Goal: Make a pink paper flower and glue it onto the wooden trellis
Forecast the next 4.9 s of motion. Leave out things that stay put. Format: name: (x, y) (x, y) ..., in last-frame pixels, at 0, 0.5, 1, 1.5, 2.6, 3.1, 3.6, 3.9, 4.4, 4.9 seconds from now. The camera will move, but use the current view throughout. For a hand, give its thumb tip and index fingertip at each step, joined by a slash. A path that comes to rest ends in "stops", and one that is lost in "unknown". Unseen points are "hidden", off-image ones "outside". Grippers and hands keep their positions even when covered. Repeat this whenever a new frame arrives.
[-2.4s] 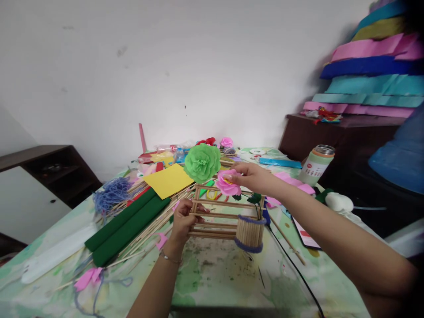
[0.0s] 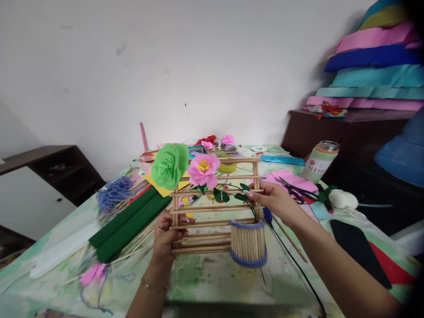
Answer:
wooden stick trellis with basket and green flower: (216, 209) (219, 255) (217, 262) (217, 265) stops
pink paper flower with yellow center and stem: (203, 170) (211, 205) (216, 214) (214, 216) (214, 215) (207, 223) (212, 224) stops
left hand: (182, 232)/(175, 222) (178, 278)/(174, 264) (183, 266)/(183, 268) (195, 247)/(198, 242) (210, 230)/(212, 237) (202, 238)/(208, 237) (203, 240)/(208, 238) (205, 239)/(210, 239) (207, 237)/(208, 241) (207, 237)/(208, 242)
right hand: (246, 193)/(248, 195) (248, 239)/(250, 231) (239, 244)/(245, 241) (239, 247)/(245, 245) (240, 247)/(243, 244) (240, 248)/(244, 244) (244, 245)/(244, 242) (235, 222)/(235, 217) (207, 222)/(213, 228) (206, 221)/(210, 225)

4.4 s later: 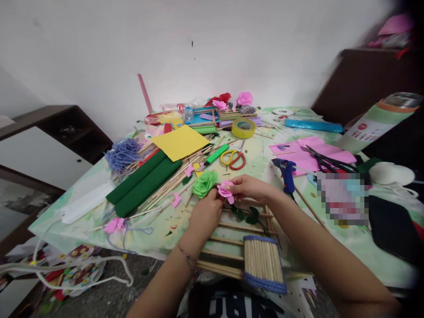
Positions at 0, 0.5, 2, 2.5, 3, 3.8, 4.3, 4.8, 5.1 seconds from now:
left hand: (221, 203)/(222, 207) (221, 203)/(222, 208) (228, 229)/(228, 214) (225, 229)/(228, 214) (222, 227)/(227, 213) (225, 229)/(228, 213) stops
right hand: (223, 189)/(228, 196) (222, 189)/(225, 193) (222, 191)/(229, 199) (224, 192)/(225, 198) (224, 192)/(229, 201) (222, 191)/(224, 196) (232, 188)/(225, 190) (231, 193)/(225, 191) (232, 195)/(225, 191)

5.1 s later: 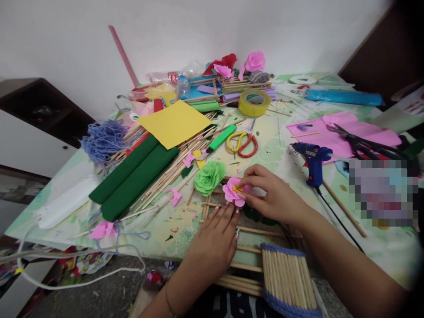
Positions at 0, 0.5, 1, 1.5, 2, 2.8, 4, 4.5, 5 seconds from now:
right hand: (246, 194)/(237, 189) (245, 181)/(241, 177) (238, 184)/(235, 180) (237, 183)/(236, 182) (237, 189)/(237, 185) (235, 195)/(239, 199) (238, 189)/(240, 194) (249, 174)/(246, 179) (251, 176)/(247, 177)

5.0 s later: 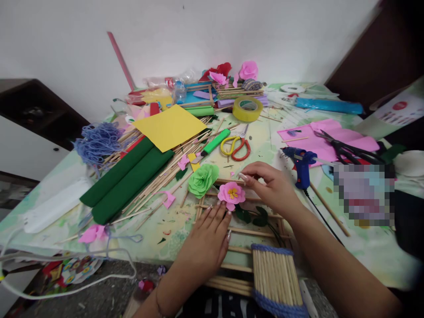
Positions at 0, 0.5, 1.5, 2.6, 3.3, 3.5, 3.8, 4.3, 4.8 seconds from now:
pink paper flower with yellow center and stem: (232, 194) (229, 194) (231, 194) (231, 194) (230, 192) (229, 191) (231, 191) (227, 193) (217, 197)
right hand: (241, 179)/(238, 179) (230, 189)/(229, 188) (242, 205)/(222, 186) (242, 202)/(224, 190) (230, 187)/(226, 177) (228, 187)/(226, 178) (238, 175)/(235, 174) (227, 190)/(228, 194) (218, 191)/(211, 192)

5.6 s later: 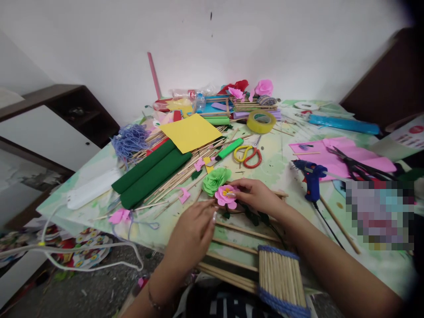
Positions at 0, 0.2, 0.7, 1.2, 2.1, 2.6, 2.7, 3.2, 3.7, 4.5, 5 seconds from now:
pink paper flower with yellow center and stem: (227, 195) (228, 196) (233, 197) (223, 203) (225, 201) (223, 207) stops
left hand: (213, 218)/(220, 208) (199, 200)/(204, 191) (231, 195)/(237, 187) (218, 200)/(222, 198) (221, 213)/(223, 219) (219, 221)/(221, 223) (221, 221)/(222, 224) (222, 218)/(224, 218) (221, 218)/(227, 215) (222, 217)/(222, 217) (221, 215)/(219, 205)
right hand: (231, 193)/(224, 189) (243, 192)/(237, 179) (257, 213)/(257, 211) (255, 217)/(256, 217) (255, 217)/(259, 220) (255, 217)/(258, 219) (254, 219)/(258, 218) (253, 219)/(257, 218) (255, 218)/(257, 209) (224, 203)/(229, 209) (225, 202)/(228, 206)

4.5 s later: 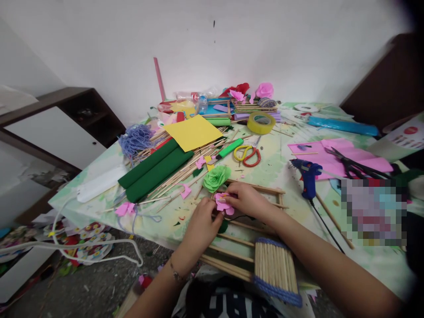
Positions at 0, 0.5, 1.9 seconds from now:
left hand: (221, 212)/(221, 212) (220, 210)/(218, 200) (223, 211)/(224, 193)
right hand: (223, 198)/(228, 204) (224, 198)/(227, 201) (341, 213)/(344, 213)

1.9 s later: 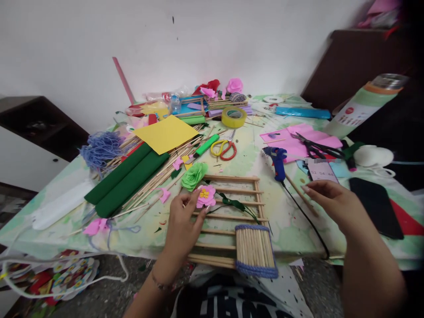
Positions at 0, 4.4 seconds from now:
left hand: (202, 207)/(201, 190) (207, 209)/(204, 199)

